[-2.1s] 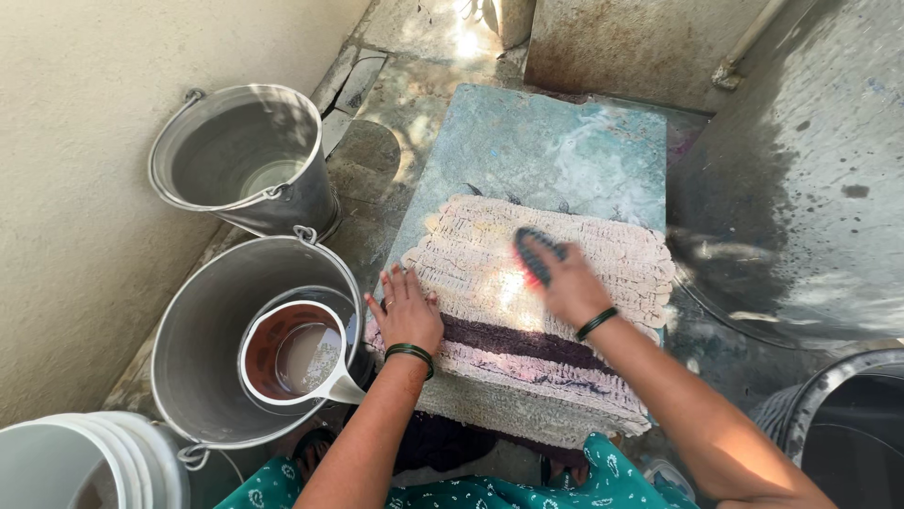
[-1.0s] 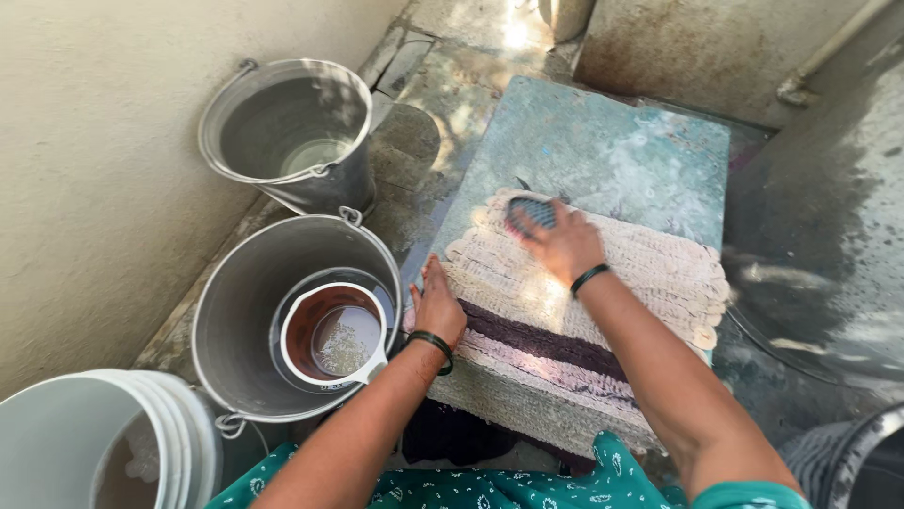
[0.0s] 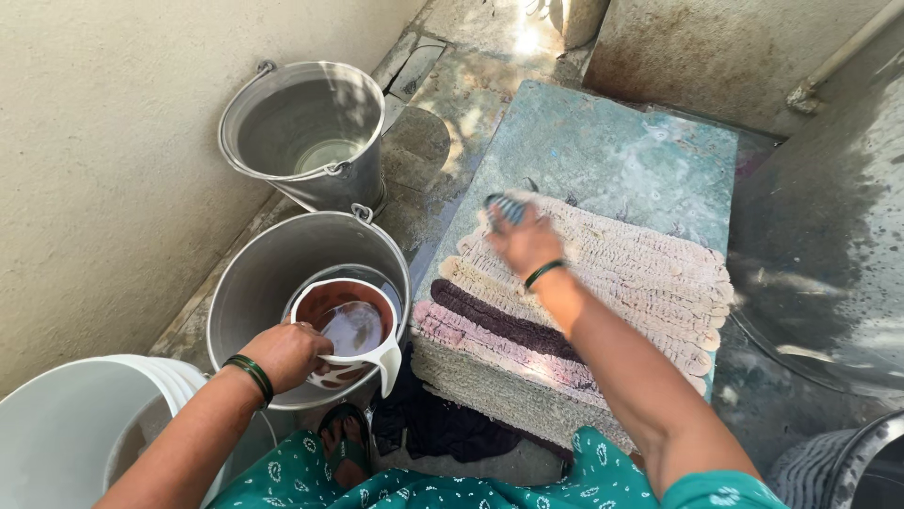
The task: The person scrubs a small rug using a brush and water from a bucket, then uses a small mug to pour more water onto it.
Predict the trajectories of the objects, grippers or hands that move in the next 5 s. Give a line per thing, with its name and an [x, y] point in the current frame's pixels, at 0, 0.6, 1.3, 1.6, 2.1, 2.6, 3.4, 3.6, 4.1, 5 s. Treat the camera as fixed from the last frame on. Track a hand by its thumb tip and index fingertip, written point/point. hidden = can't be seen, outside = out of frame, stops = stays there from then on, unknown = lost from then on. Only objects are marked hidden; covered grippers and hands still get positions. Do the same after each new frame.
blue and red oval scrub brush: [507, 212] [481, 276] [527, 246] [554, 233] [548, 246] [483, 280] [482, 252] [534, 204] [562, 225] [616, 265]
white mug with brown spots: [345, 328] [418, 314] [489, 352] [499, 332] [466, 297] [439, 303] [474, 303] [489, 309] [512, 313] [561, 333]
left hand: [320, 362]/[321, 360] [395, 359]/[380, 347] [514, 352]/[500, 331] [503, 335]/[495, 317] [442, 336]/[438, 317] [428, 335]/[416, 311] [485, 313]/[471, 287] [509, 322]/[499, 291] [534, 331]/[515, 305] [583, 355]/[574, 328]
right hand: [484, 229]/[514, 205] [483, 320]/[465, 282] [521, 287]/[515, 246] [534, 274]/[549, 234] [542, 277]/[544, 242] [495, 296]/[486, 269] [503, 274]/[469, 237] [544, 237]/[515, 199] [522, 259]/[527, 233] [623, 302]/[608, 271]

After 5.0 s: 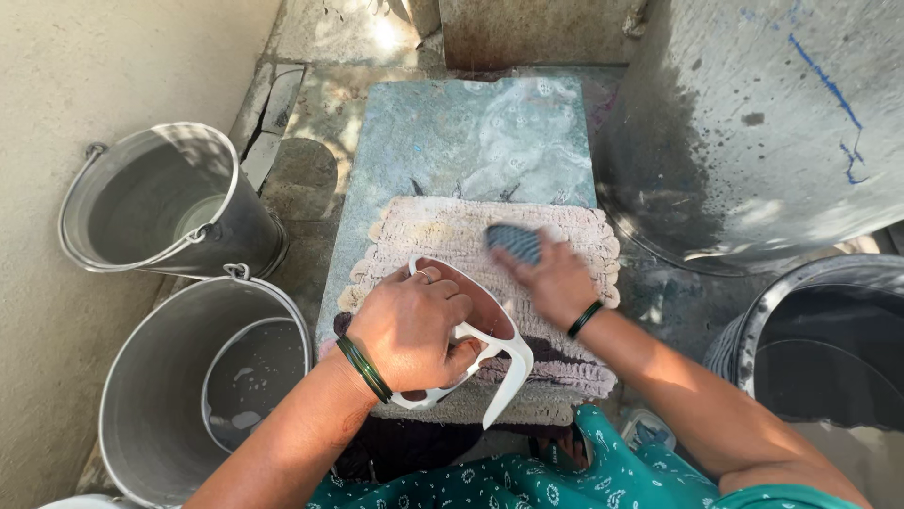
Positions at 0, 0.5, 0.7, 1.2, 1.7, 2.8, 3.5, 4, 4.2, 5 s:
blue and red oval scrub brush: [514, 245] [535, 249] [536, 250] [520, 240] [488, 225] [485, 245] [556, 315] stops
white mug with brown spots: [452, 331] [475, 329] [467, 317] [438, 313] [431, 309] [439, 317] [427, 330] [438, 330] [443, 330] [447, 331]
cream woven rug with purple stripes: [483, 308] [483, 308] [483, 308] [483, 308] [466, 312] [457, 331] stops
left hand: [472, 347]/[461, 323] [491, 358]/[482, 327] [468, 358]/[456, 330] [428, 357]/[414, 327] [422, 344]/[421, 319] [439, 335]/[433, 319] [426, 361]/[430, 340] [440, 361]/[440, 350] [447, 362]/[457, 343] [460, 374]/[456, 351]
right hand: [530, 277]/[509, 252] [533, 286]/[516, 253] [533, 287]/[518, 252] [521, 276]/[501, 245] [492, 258]/[469, 231] [506, 284]/[474, 254] [575, 353]/[542, 314] [563, 356]/[546, 311] stops

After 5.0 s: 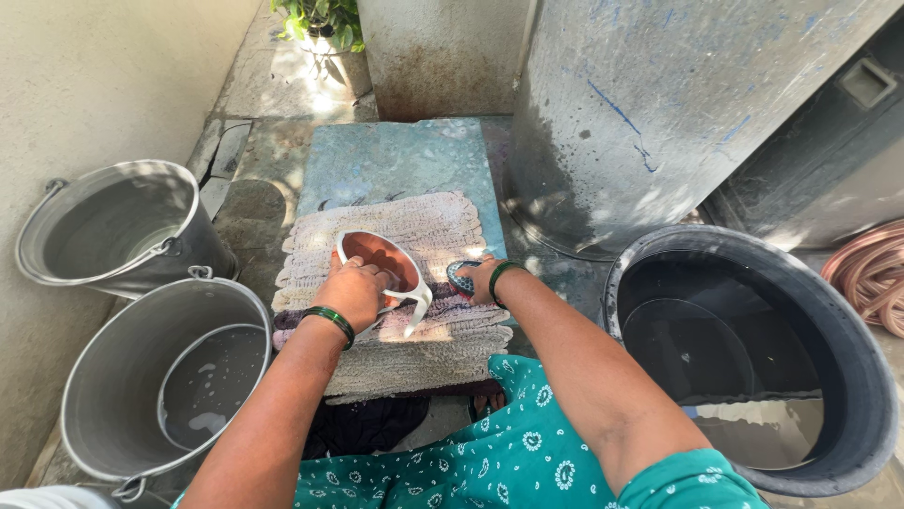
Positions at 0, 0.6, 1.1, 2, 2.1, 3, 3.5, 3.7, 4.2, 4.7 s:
blue and red oval scrub brush: [465, 274] [463, 272] [464, 271] [471, 236] [449, 245] [419, 261] [424, 253] [453, 221] [419, 252] [417, 250]
white mug with brown spots: [379, 271] [375, 270] [377, 270] [383, 270] [384, 272] [365, 273] [349, 256] [350, 243] [344, 237] [350, 208]
left hand: [390, 301]/[388, 288] [380, 298]/[375, 289] [378, 295]/[379, 288] [394, 302]/[389, 289] [399, 303]/[394, 288] [390, 295]/[390, 281] [379, 270]/[386, 266] [385, 264]/[393, 261] [382, 260]/[390, 257] [396, 250]/[397, 253]
right hand: [474, 305]/[459, 274] [478, 302]/[460, 274] [483, 301]/[461, 276] [466, 263]/[460, 230] [451, 277]/[437, 248] [436, 285]/[410, 264] [442, 280]/[416, 261] [440, 244]/[456, 226] [421, 263]/[433, 242] [427, 272]/[417, 258]

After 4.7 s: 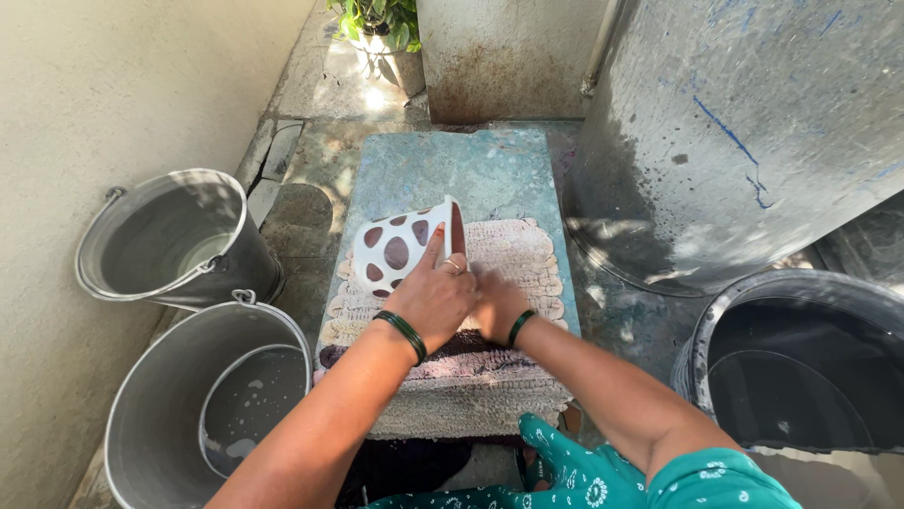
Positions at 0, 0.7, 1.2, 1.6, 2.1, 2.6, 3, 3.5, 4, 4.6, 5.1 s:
blue and red oval scrub brush: [473, 286] [470, 282] [417, 304] [424, 288] [467, 245] [469, 247] [467, 249] [493, 263] [498, 279] [482, 229] [502, 277]
white mug with brown spots: [408, 250] [413, 214] [345, 259] [294, 276] [222, 370] [241, 350] [253, 353] [262, 345] stops
cream woven rug with purple stripes: [445, 325] [445, 325] [445, 325] [445, 325] [445, 325] [445, 325] [445, 325] [445, 325] [445, 325] [448, 292] [448, 293]
left hand: [458, 302]/[458, 302] [464, 266]/[463, 268] [370, 282]/[376, 283] [324, 291]/[314, 285] [233, 362]/[232, 352] [240, 342]/[227, 342] [273, 349]/[269, 344] [393, 345]/[381, 313] [417, 336]/[409, 305] [415, 285]/[406, 262] [409, 328]/[393, 300]
right hand: [482, 310]/[470, 292] [461, 299]/[459, 279] [426, 322]/[413, 292] [438, 311]/[410, 293] [474, 274]/[455, 249] [475, 275]/[455, 250] [475, 278]/[455, 253] [493, 292]/[510, 240] [505, 310]/[485, 282] [489, 255]/[469, 229] [503, 308]/[486, 277]

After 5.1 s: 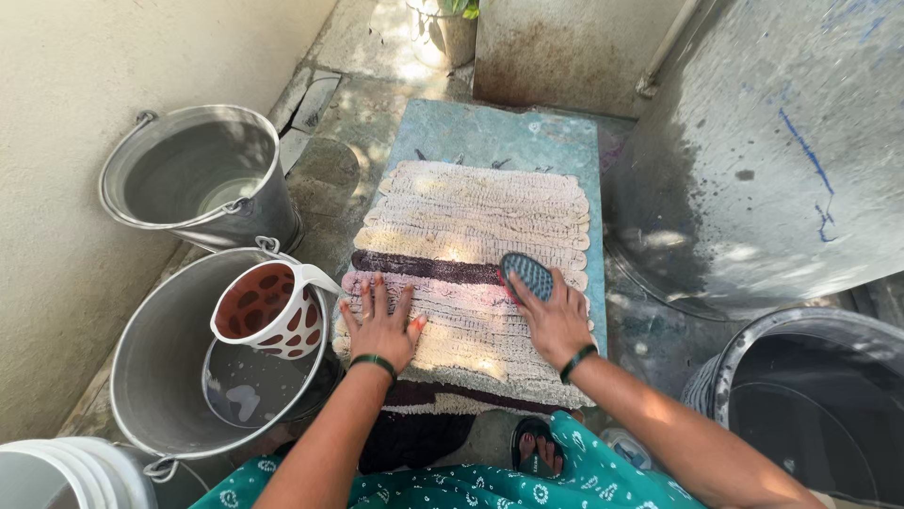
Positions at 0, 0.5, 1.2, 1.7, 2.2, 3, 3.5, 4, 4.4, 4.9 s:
blue and red oval scrub brush: [527, 277] [530, 279] [537, 225] [538, 252] [539, 269] [532, 247] [538, 280] [536, 242] [523, 260] [540, 316]
cream woven rug with purple stripes: [468, 284] [468, 284] [473, 265] [475, 264] [469, 265] [469, 255] [469, 261] [470, 251] stops
left hand: [422, 316]/[408, 283] [422, 313]/[414, 281] [440, 265]/[432, 240] [436, 304]/[423, 278] [439, 300]/[426, 271] [434, 307]/[424, 276] [434, 314]/[423, 280] [440, 281]/[424, 254] [432, 314]/[414, 282] [435, 361]/[421, 316]
right hand: [523, 309]/[510, 275] [531, 311]/[515, 276] [541, 254]/[525, 222] [536, 282]/[521, 254] [542, 299]/[525, 268] [534, 275]/[517, 245] [544, 308]/[525, 276] [541, 267]/[523, 237] [523, 289]/[509, 256] [535, 358]/[523, 310]

